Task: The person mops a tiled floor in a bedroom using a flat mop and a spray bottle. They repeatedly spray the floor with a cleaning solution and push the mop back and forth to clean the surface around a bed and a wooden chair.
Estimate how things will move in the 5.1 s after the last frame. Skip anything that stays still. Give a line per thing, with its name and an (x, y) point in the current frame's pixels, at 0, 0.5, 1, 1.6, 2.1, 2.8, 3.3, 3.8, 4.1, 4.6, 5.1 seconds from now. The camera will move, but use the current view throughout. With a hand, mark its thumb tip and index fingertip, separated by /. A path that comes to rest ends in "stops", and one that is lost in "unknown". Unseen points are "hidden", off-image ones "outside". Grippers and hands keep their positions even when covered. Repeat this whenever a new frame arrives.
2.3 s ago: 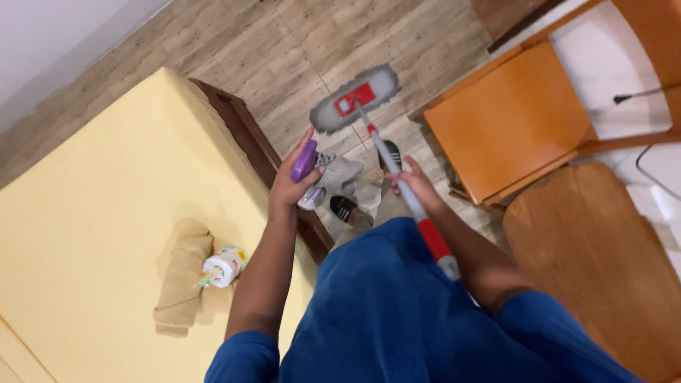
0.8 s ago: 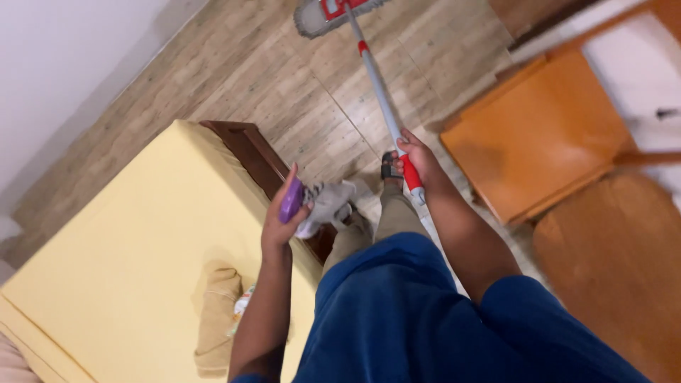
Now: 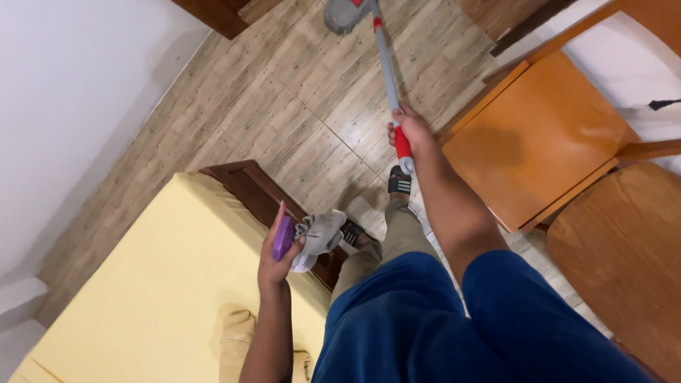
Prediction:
grey and red flat mop: (380, 32) (418, 144) (423, 106) (398, 149) (429, 218) (395, 229) (394, 291) (404, 301) (453, 345) (400, 323) outside
spray bottle with purple nozzle: (288, 244) (283, 224) (260, 254) (282, 297) (379, 361) outside outside outside outside outside outside
grey cleaning cloth: (321, 232) (321, 216) (300, 248) (317, 286) (410, 343) outside outside outside outside outside outside
left hand: (305, 240)/(285, 206) (304, 223)/(288, 185) (282, 253)/(262, 218) (303, 291)/(277, 259) (394, 349)/(362, 326) outside outside outside outside outside outside
right hand: (393, 114)/(400, 105) (411, 246)/(412, 234) (404, 198)/(406, 191) (423, 237)/(420, 235) (502, 304)/(500, 297) (469, 295)/(469, 283) (481, 345)/(480, 336) (500, 352)/(498, 336) outside (482, 362)/(475, 346) outside

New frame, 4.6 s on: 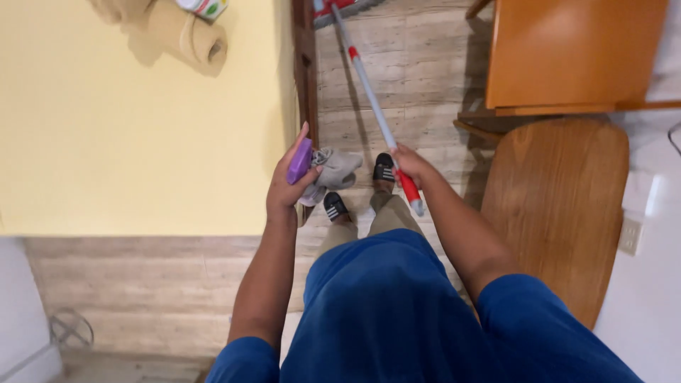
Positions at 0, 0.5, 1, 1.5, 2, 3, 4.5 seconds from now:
grey and red flat mop: (354, 55) (366, 189) (371, 204) (391, 218) (393, 216) (397, 219) (344, 195)
spray bottle with purple nozzle: (302, 168) (343, 221) (368, 243) (338, 177) (338, 189) (376, 228) (286, 291)
grey cleaning cloth: (335, 169) (365, 235) (398, 293) (435, 323) (440, 320) (440, 310) (309, 278)
left hand: (322, 168)/(305, 125) (358, 237)/(357, 204) (386, 253)/(381, 224) (356, 164)/(336, 134) (355, 174)/(338, 141) (393, 241)/(390, 213) (302, 293)/(293, 261)
right hand: (392, 151)/(392, 146) (406, 310)/(417, 285) (401, 304)/(407, 285) (434, 336)/(445, 316) (437, 330)/(447, 309) (441, 320)/(446, 300) (367, 288)/(366, 283)

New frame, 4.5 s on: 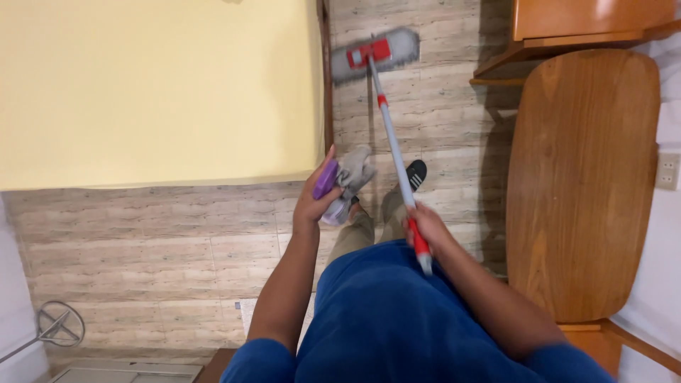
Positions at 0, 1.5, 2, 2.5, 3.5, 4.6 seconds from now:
grey and red flat mop: (382, 102) (462, 92) (486, 38) (493, 51) (424, 82) (400, 183)
spray bottle with purple nozzle: (329, 187) (330, 147) (295, 127) (306, 115) (263, 125) (331, 252)
grey cleaning cloth: (354, 171) (367, 146) (334, 126) (346, 118) (302, 127) (366, 249)
left hand: (346, 190)/(337, 151) (346, 159)/(349, 110) (312, 140)/(315, 94) (321, 128)/(325, 82) (278, 136)/(283, 89) (349, 257)/(352, 222)
right hand: (409, 204)/(405, 205) (427, 200)/(434, 195) (441, 133)/(448, 124) (425, 139)/(433, 139) (369, 180)/(358, 184) (412, 293)/(404, 300)

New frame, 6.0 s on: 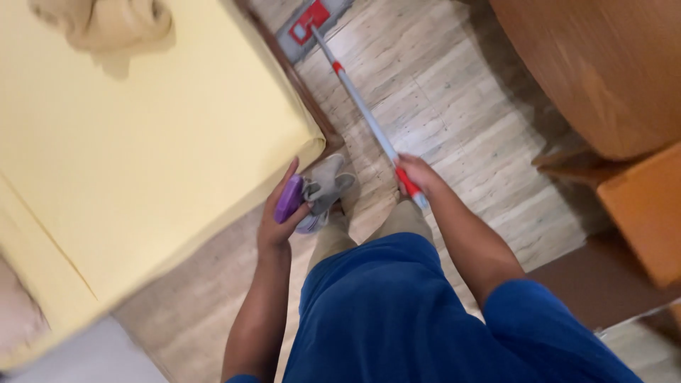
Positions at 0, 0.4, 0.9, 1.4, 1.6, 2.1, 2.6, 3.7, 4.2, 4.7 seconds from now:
grey and red flat mop: (338, 69) (398, 180) (408, 127) (412, 171) (398, 158) (393, 202) (399, 204) (401, 199) (400, 190) (394, 189)
spray bottle with purple nozzle: (293, 205) (300, 186) (306, 224) (348, 227) (355, 246) (340, 144) (344, 111) (349, 121) (345, 130) (338, 142)
grey cleaning cloth: (328, 183) (332, 182) (341, 228) (373, 240) (371, 258) (349, 319) (353, 322) (358, 314) (353, 269) (345, 247)
left hand: (314, 205)/(296, 164) (316, 195)/(320, 154) (324, 237)/(334, 195) (355, 246)/(376, 214) (355, 266)/(391, 247) (358, 151)/(378, 118) (362, 109)/(370, 66) (369, 122)/(380, 82) (367, 128)/(378, 92) (354, 153)/(377, 119)
right hand: (394, 162)/(394, 157) (404, 319)/(409, 310) (391, 230)/(396, 223) (373, 267)/(386, 254) (356, 256)/(361, 248) (338, 329)/(337, 325) (342, 337)/(338, 333) (350, 327)/(342, 324) (343, 285)/(347, 274) (336, 260)/(338, 249)

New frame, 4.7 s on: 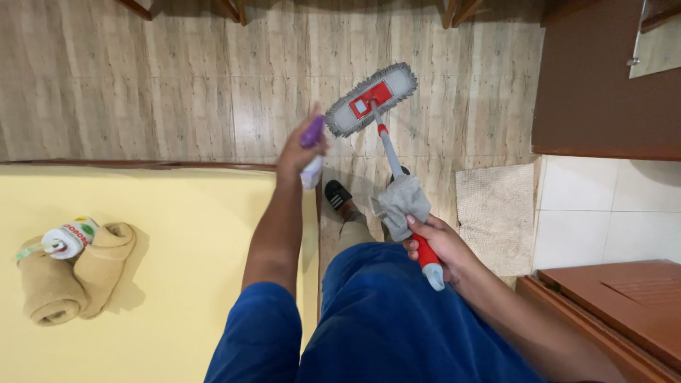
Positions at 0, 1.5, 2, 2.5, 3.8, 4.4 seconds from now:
grey and red flat mop: (382, 131) (435, 184) (368, 112) (308, 20) (338, 51) (363, 0)
spray bottle with purple nozzle: (312, 152) (395, 274) (333, 250) (253, 209) (256, 152) (259, 182)
grey cleaning cloth: (401, 205) (420, 267) (357, 238) (275, 194) (281, 144) (288, 175)
left hand: (330, 146)/(316, 108) (409, 277)/(400, 241) (350, 249)/(328, 213) (271, 209)/(251, 180) (271, 154)/(253, 114) (280, 181)/(257, 142)
right hand: (407, 220)/(400, 213) (465, 297)/(462, 274) (390, 219)/(389, 203) (321, 69)/(320, 73) (392, 172)/(389, 182) (375, 87)/(372, 96)

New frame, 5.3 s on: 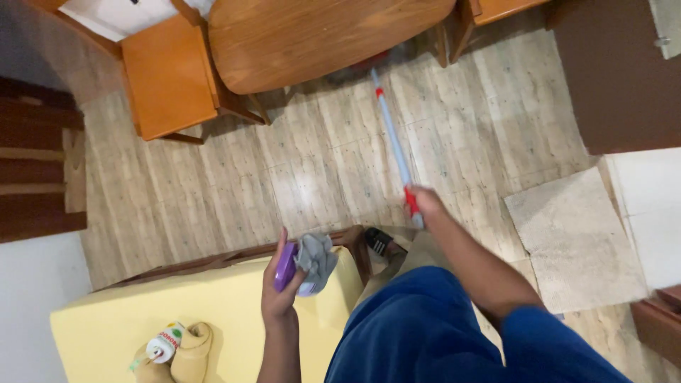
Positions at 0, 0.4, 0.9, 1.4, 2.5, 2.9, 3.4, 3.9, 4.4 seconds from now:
grey and red flat mop: (381, 96) (397, 89) (413, 76) (425, 78) (403, 150) (402, 157) (446, 205) (452, 221) (498, 277)
spray bottle with purple nozzle: (289, 271) (294, 274) (326, 240) (339, 239) (307, 272) (324, 287) (392, 337) outside outside
grey cleaning cloth: (315, 259) (319, 265) (352, 228) (362, 229) (332, 264) (349, 279) (418, 325) outside outside
left hand: (306, 268)/(283, 232) (310, 271)/(284, 237) (344, 236)/(318, 200) (355, 234)/(327, 202) (324, 275)/(303, 237) (343, 288)/(323, 253) (412, 336)/(387, 297) outside/(435, 372) outside/(437, 367)
right hand: (409, 184)/(405, 192) (419, 182)/(416, 192) (432, 172)/(426, 184) (447, 180)/(438, 190) (445, 258)/(436, 271) (454, 250)/(449, 261) (505, 308)/(502, 322) (513, 304)/(510, 315) outside

